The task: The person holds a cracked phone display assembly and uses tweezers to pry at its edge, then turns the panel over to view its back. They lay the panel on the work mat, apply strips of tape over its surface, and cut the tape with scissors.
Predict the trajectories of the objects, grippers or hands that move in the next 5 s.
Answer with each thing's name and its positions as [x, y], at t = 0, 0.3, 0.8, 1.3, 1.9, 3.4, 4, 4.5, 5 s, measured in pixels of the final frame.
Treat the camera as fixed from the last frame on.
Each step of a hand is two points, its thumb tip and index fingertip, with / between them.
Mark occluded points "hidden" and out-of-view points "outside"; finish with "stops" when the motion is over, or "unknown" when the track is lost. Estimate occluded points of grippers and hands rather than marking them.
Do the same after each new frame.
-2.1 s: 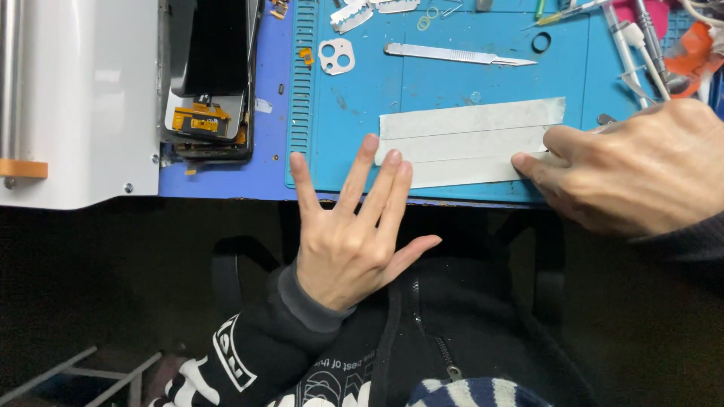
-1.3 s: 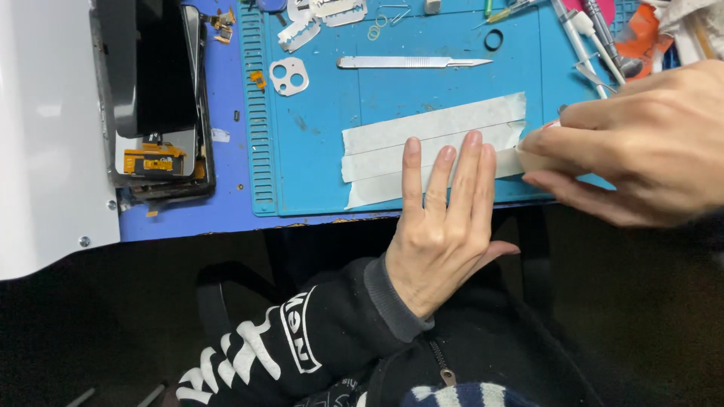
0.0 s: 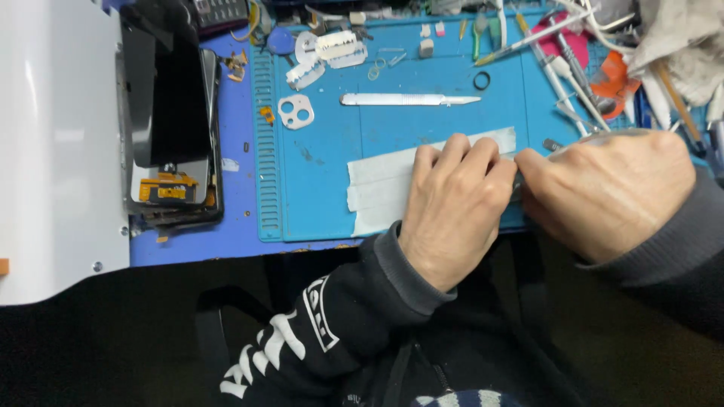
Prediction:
phone panel covered in masking tape: [402, 187] [402, 187] [402, 187] [402, 187] [467, 186] [448, 182] [413, 191] [422, 200] [426, 201]
roll of masking tape: [611, 138] [625, 149] [625, 162] [646, 236] [720, 75] [720, 77] [720, 77] [720, 77] outside
left hand: [492, 189]/[505, 174] [519, 182]/[516, 168] [516, 179]/[515, 172] [519, 177]/[517, 173] [445, 191]/[441, 130] [435, 154]/[423, 108] [410, 146]/[418, 127] [421, 158]/[424, 125] [428, 163]/[428, 125]
right hand: [540, 185]/[557, 181] [542, 188]/[556, 169] [549, 188]/[543, 163] [572, 259]/[557, 230] [661, 116]/[690, 67] [474, 201]/[474, 163] [627, 152]/[637, 125] outside outside

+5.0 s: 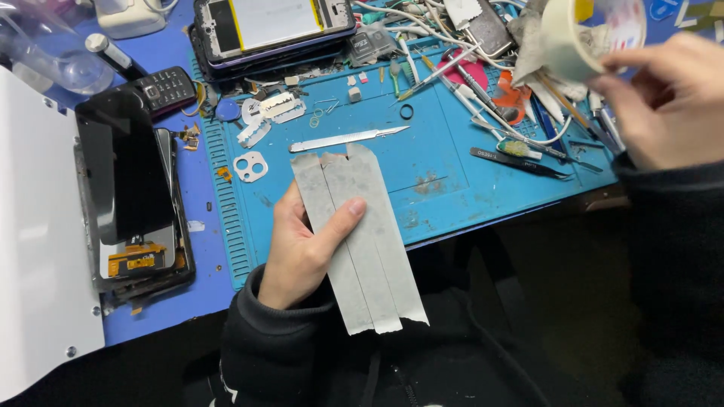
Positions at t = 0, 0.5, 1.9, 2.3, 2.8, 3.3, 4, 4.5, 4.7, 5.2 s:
roll of masking tape: [593, 34] [540, 12] stops
right hand: [589, 81]/[599, 73] [598, 26]/[610, 32] [546, 152]/[541, 133] [552, 126]/[553, 110] [519, 117]/[523, 100] [562, 123]/[572, 99] [569, 129]/[582, 106] [571, 135]/[584, 108] [570, 137]/[584, 108] [577, 140]/[588, 116]

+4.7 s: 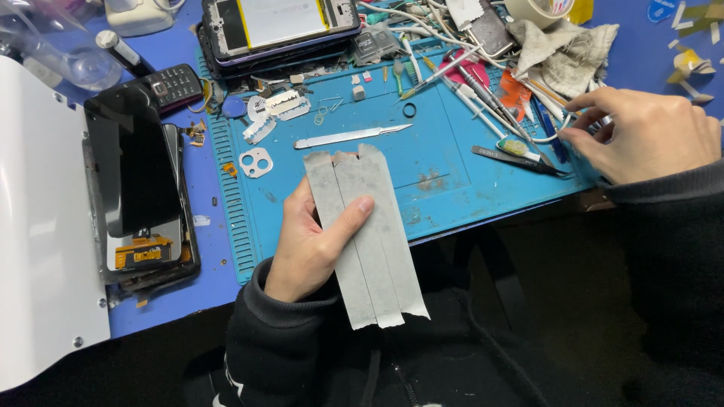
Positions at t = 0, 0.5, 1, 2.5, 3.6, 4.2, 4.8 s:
dirty grey cloth: [563, 53] [563, 53] [563, 53] [530, 51] [525, 71] [533, 45] [535, 46]
right hand: [564, 136]/[576, 108] [571, 139]/[580, 115] [611, 131]/[624, 108] [550, 53]/[564, 43] [527, 87]/[549, 63] [551, 57]/[563, 47] [537, 77]/[555, 64]

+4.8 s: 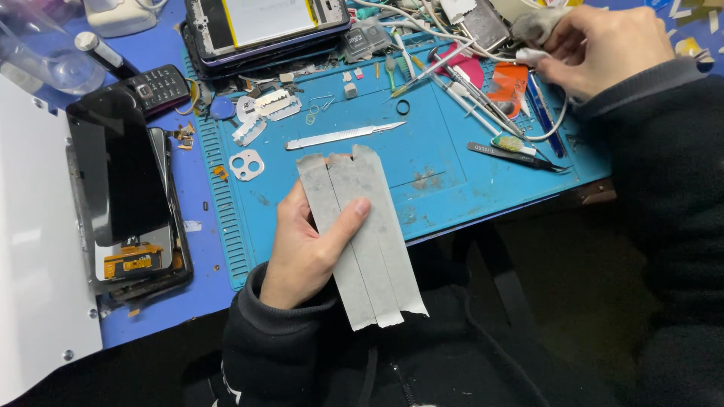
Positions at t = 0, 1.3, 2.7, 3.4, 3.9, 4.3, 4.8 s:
phone panel covered in masking tape: [361, 237] [361, 237] [350, 238] [339, 241] [334, 250] [345, 242] [350, 243]
small metal scissors: hidden hidden [425, 196] [418, 206] [435, 190] [411, 195] [408, 195]
left hand: [362, 205]/[356, 172] [362, 205]/[356, 171] [338, 200]/[339, 167] [322, 199]/[332, 173] [329, 209]/[345, 179] [344, 206]/[353, 185] [350, 209]/[360, 190]
right hand: [542, 61]/[561, 47] [551, 81]/[558, 77] [455, 207]/[450, 197] [449, 222]/[427, 197] [435, 199]/[436, 166] [415, 234]/[420, 198] [412, 231]/[416, 188]

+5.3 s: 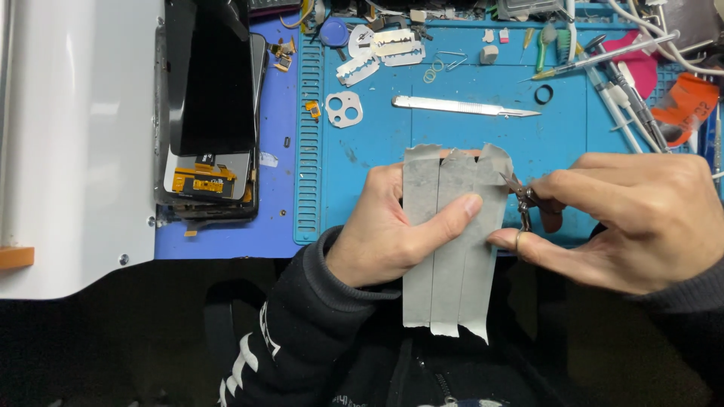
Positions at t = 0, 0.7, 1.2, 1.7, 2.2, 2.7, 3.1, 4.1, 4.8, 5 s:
phone panel covered in masking tape: [452, 242] [452, 246] [452, 249] [452, 250] [448, 252] [449, 258] [450, 258] [448, 263] stops
small metal scissors: [524, 203] [531, 203] [549, 195] [537, 207] [531, 201] [536, 202] [541, 195] stops
left hand: [472, 206]/[487, 169] [472, 210]/[483, 190] [475, 213]/[496, 183] [473, 218]/[487, 197] [473, 218]/[491, 193] [477, 225]/[496, 200] [475, 222]/[494, 197] [476, 230]/[494, 203] stops
right hand: [503, 243]/[541, 198] [517, 244]/[544, 208] [542, 241]/[562, 192] [525, 255]/[538, 204] [524, 250]/[527, 195] [532, 245]/[544, 200] [539, 238]/[545, 192] [535, 254]/[536, 194] [544, 241]/[542, 185] [540, 248]/[541, 191]

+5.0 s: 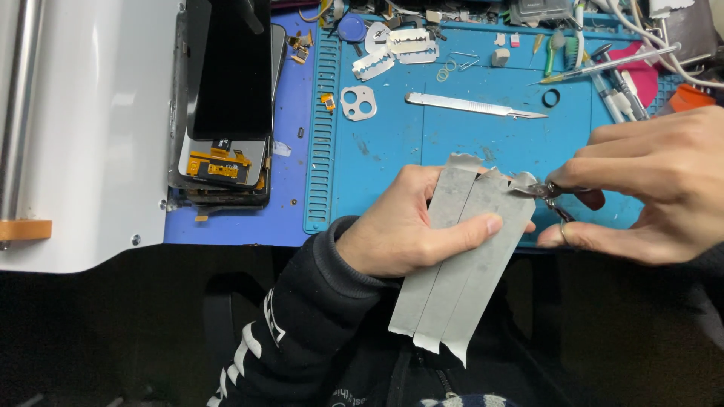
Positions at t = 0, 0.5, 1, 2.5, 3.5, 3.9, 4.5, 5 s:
small metal scissors: [549, 194] [556, 198] [550, 193] [552, 194] [551, 194] [551, 193] [550, 189] [565, 167]
right hand: [548, 245]/[551, 190] [565, 249]/[556, 196] [552, 243]/[551, 188] [560, 250]/[549, 202] [552, 240]/[544, 189] [554, 238]/[553, 184] [559, 234]/[556, 184] [573, 216]/[567, 172]

